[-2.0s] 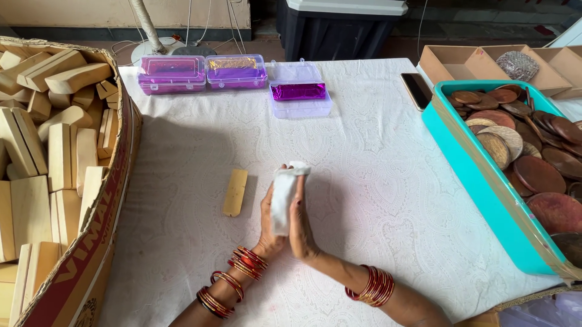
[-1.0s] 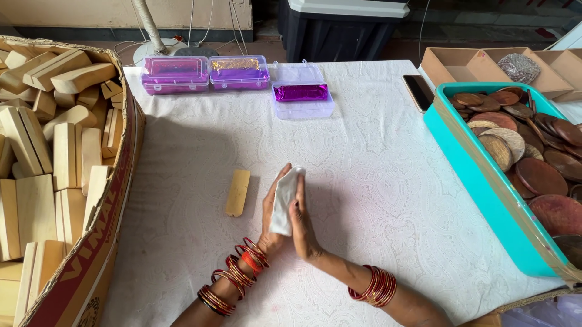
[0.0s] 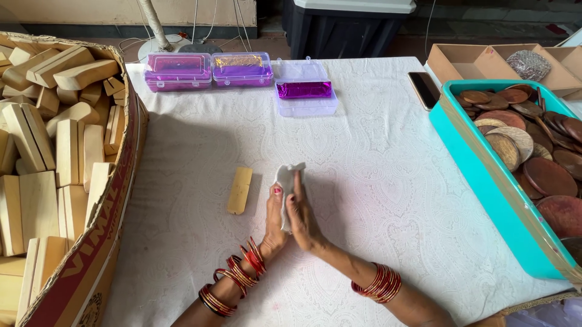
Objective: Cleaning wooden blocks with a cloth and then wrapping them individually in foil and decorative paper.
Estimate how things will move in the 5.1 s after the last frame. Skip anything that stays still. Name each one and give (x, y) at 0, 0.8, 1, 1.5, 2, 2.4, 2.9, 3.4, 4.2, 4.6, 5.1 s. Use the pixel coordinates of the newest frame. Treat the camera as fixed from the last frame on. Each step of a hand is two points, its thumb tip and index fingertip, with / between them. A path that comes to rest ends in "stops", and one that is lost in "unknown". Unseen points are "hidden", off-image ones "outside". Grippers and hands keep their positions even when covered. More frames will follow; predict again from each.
white cleaning cloth: (286, 189) (264, 218) (288, 189) (289, 189) (297, 181) (294, 188) (286, 190) (281, 190) (280, 197) (271, 205) (286, 181)
light wooden block: hidden (276, 176) hidden hidden hidden (289, 179) hidden hidden (274, 178) (223, 186) (159, 197)
light wooden block: (239, 190) (239, 190) (239, 190) (239, 190) (239, 190) (239, 190) (239, 190) (239, 190) (239, 190) (239, 190) (241, 174)
left hand: (284, 197)/(284, 175) (271, 177)/(268, 160) (293, 200)/(283, 180) (289, 192)/(285, 174) (291, 192)/(293, 173) (284, 186)/(287, 168) (279, 192)/(287, 170) (271, 183)/(280, 166) (280, 190)/(275, 171) (194, 160)/(187, 144) (252, 186)/(229, 164)
right hand: (292, 200)/(301, 170) (275, 229)/(284, 185) (300, 195)/(307, 166) (300, 195)/(307, 164) (306, 193)/(315, 161) (292, 208)/(297, 172) (295, 208)/(302, 171) (287, 203)/(300, 167) (283, 211)/(290, 176) (310, 175)/(272, 187) (329, 159)/(287, 161)

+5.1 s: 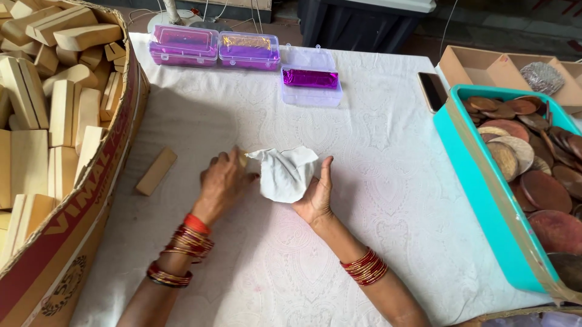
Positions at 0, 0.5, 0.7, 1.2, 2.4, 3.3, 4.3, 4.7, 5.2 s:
white cleaning cloth: (286, 174) (293, 173) (280, 182) (277, 182) (256, 199) (269, 194) (260, 199) (278, 189) (272, 192)
light wooden block: (242, 161) (273, 164) (281, 159) (280, 161) (269, 164) (276, 162) (274, 164) (278, 162) (284, 159)
left hand: (252, 174)/(231, 150) (259, 152)/(262, 134) (272, 165)/(278, 151) (278, 171)/(274, 153) (263, 171)/(271, 153) (269, 169)/(282, 157) (269, 179)/(270, 154) (278, 175)/(285, 160) (280, 178)/(278, 155)
right hand: (332, 157)/(290, 154) (319, 171)/(289, 156) (290, 194)/(279, 173) (274, 203)/(277, 169) (270, 218)/(281, 180) (284, 207)/(293, 174) (278, 211)/(288, 172) (291, 197)/(304, 166) (282, 203)/(296, 170)

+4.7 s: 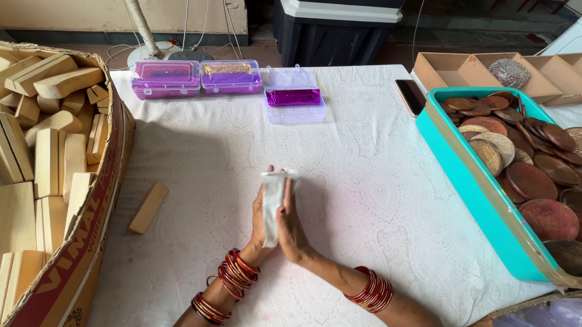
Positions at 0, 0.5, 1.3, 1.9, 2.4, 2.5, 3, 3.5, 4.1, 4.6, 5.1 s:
white cleaning cloth: (273, 204) (267, 208) (288, 196) (285, 194) (286, 199) (266, 216) (258, 220) (259, 217) (276, 206) (283, 196) (279, 187)
light wooden block: (269, 178) (274, 174) (284, 181) (277, 180) (270, 179) (268, 179) (266, 180) (266, 178) (277, 182) hidden hidden
left hand: (272, 190)/(276, 174) (274, 192)/(268, 170) (277, 196)/(282, 177) (285, 196)/(280, 175) (281, 198)/(280, 179) (268, 191)/(268, 168) (261, 192)/(263, 166) (267, 187)/(263, 167) (278, 195)/(269, 169) (280, 197)/(278, 181) (272, 193)/(282, 180)
right hand: (287, 211)/(296, 177) (279, 218)/(288, 182) (297, 205)/(303, 173) (296, 207)/(303, 177) (299, 207)/(302, 179) (281, 225)/(284, 186) (275, 228)/(281, 187) (280, 217)/(286, 181) (281, 212)/(283, 183) (290, 203)/(289, 172) (283, 204)/(292, 171)

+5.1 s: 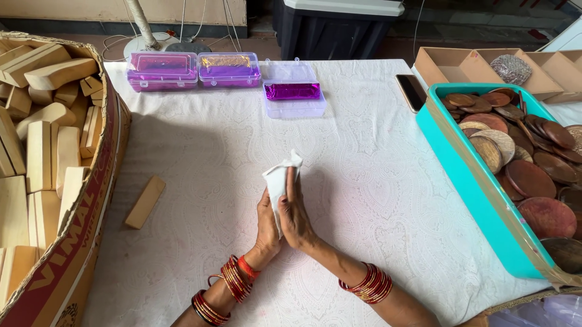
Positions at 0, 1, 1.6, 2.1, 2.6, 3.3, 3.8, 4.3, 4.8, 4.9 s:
white cleaning cloth: (278, 184) (292, 187) (275, 196) (270, 205) (262, 202) (263, 200) (271, 193) (284, 187) (290, 187) (289, 188)
light wooden block: hidden (290, 227) (282, 196) (275, 171) (274, 172) hidden hidden hidden hidden hidden
left hand: (271, 191)/(282, 178) (281, 200)/(288, 181) (273, 193)/(280, 179) (271, 190)/(274, 170) (271, 194)/(270, 178) (259, 200)/(263, 168) (266, 196)/(268, 171) (267, 199)/(280, 186) (272, 202)/(282, 189) (273, 201)/(280, 187)
right hand: (282, 202)/(291, 169) (306, 192)/(312, 162) (296, 203)/(298, 172) (288, 209)/(293, 175) (280, 208)/(286, 177) (269, 213)/(276, 175) (280, 203)/(284, 167) (289, 196)/(295, 168) (296, 194)/(305, 165) (296, 192)/(308, 164)

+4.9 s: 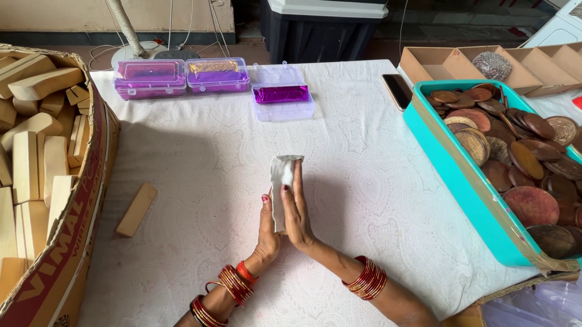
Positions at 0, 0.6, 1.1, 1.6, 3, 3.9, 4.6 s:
white cleaning cloth: (281, 186) (266, 195) (270, 190) (279, 189) (282, 189) (256, 202) (283, 187)
left hand: (266, 201)/(273, 187) (256, 194)/(272, 184) (258, 197)/(270, 182) (253, 190)/(277, 179) (276, 192)/(274, 168) (264, 190)/(255, 167) (280, 197)/(277, 179)
right hand: (288, 190)/(299, 162) (279, 203)/(289, 176) (280, 200)/(290, 173) (290, 192)/(302, 168) (290, 198)/(298, 168) (265, 217)/(269, 182) (296, 195)/(302, 164)

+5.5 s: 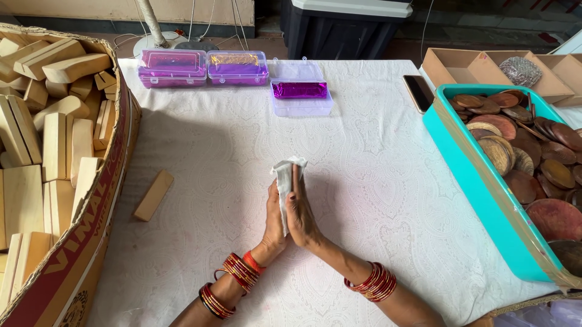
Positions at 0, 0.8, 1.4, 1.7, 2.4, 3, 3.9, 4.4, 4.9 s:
white cleaning cloth: (285, 187) (262, 202) (279, 201) (262, 212) (284, 192) (304, 177) (266, 204) (262, 200) (166, 219)
light wooden block: (154, 195) (154, 195) (154, 195) (154, 195) (154, 195) (154, 195) (154, 195) (222, 202) (279, 207)
light wooden block: hidden (267, 174) (280, 170) (266, 171) hidden hidden (240, 188) stops
left hand: (288, 197)/(284, 174) (265, 183)/(263, 163) (267, 183)/(275, 168) (263, 180)/(271, 169) (274, 190)/(283, 169) (294, 192)/(298, 170) (252, 171)/(245, 152) (183, 194)/(178, 165) (251, 188)/(248, 180)
right hand: (288, 202)/(294, 169) (266, 225)/(273, 183) (284, 213)/(295, 174) (279, 217)/(284, 181) (285, 205)/(296, 169) (308, 190)/(319, 160) (285, 205)/(276, 190) (278, 200)/(270, 185) (169, 212)/(161, 191)

